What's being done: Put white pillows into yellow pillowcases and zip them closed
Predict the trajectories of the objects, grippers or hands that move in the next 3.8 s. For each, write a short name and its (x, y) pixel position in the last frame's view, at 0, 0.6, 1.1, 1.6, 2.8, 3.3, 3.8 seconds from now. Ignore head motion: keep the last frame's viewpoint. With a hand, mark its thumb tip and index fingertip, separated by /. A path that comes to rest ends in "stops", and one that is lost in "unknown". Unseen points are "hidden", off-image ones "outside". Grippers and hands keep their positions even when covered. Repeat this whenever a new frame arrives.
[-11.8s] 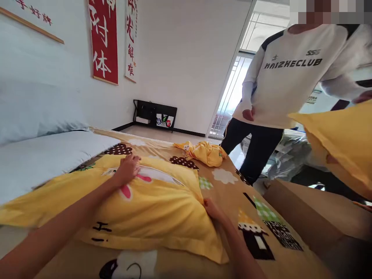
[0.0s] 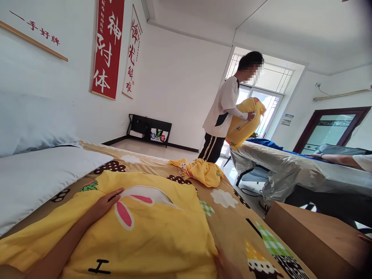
white pillow in yellow rabbit pillowcase: (137, 226) (143, 228) (141, 226) (143, 222) (128, 231) (135, 226) (142, 228)
left hand: (120, 196)/(123, 191) (149, 202)/(156, 203) (161, 213)/(162, 217) (161, 212)/(162, 217) (115, 203)/(109, 205) (116, 195)/(106, 200) (130, 225)/(113, 229)

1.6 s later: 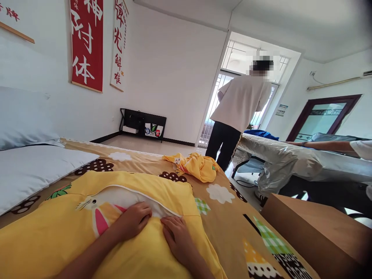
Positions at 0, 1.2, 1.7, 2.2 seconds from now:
white pillow in yellow rabbit pillowcase: (125, 231) (105, 245) (112, 239) (118, 244)
left hand: (149, 217)/(149, 222) (88, 212)/(83, 214) (83, 205)/(71, 211) (97, 246)/(74, 253)
right hand: (165, 230)/(158, 222) (175, 238)/(172, 232) (185, 202)/(183, 200) (198, 238)/(184, 224)

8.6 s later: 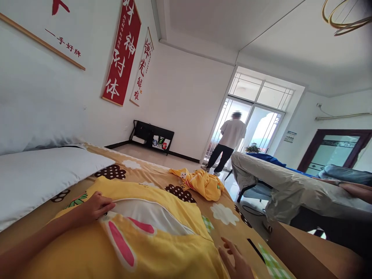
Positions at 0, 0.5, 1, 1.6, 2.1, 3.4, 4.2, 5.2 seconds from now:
white pillow in yellow rabbit pillowcase: (139, 236) (138, 235) (140, 247) (153, 236) (150, 242) (147, 244) (155, 242) (147, 241)
left hand: (115, 205)/(105, 214) (110, 211)/(110, 209) (102, 197)/(104, 196) (121, 204)/(133, 194) (121, 212)/(130, 201) (122, 226)/(132, 219) (164, 242)/(162, 238) (115, 215)/(121, 213)
right hand: (220, 247)/(218, 240) (191, 237)/(185, 221) (209, 231)/(204, 220) (217, 236)/(208, 218) (209, 251)/(203, 227) (180, 247)/(179, 236) (193, 246)/(190, 247) (145, 229)/(146, 228)

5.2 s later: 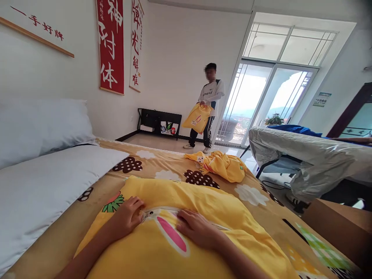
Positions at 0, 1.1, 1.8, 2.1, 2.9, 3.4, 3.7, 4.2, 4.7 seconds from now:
white pillow in yellow rabbit pillowcase: (180, 236) (173, 230) (167, 233) (167, 233) (175, 230) (184, 235) (187, 246) (189, 243) (190, 245)
left hand: (141, 213)/(146, 208) (133, 204)/(131, 210) (130, 204)/(133, 208) (131, 201)/(130, 209) (126, 200)/(126, 207) (138, 205)/(136, 209) (213, 219)/(211, 214) (219, 232)/(216, 234) (220, 221)/(220, 219)
right hand: (176, 226)/(176, 223) (138, 201)/(137, 205) (138, 198)/(138, 202) (144, 202)/(143, 206) (189, 208)/(190, 212) (226, 215)/(228, 221) (226, 216)/(226, 223) (228, 220)/(229, 225) (234, 223)/(235, 228)

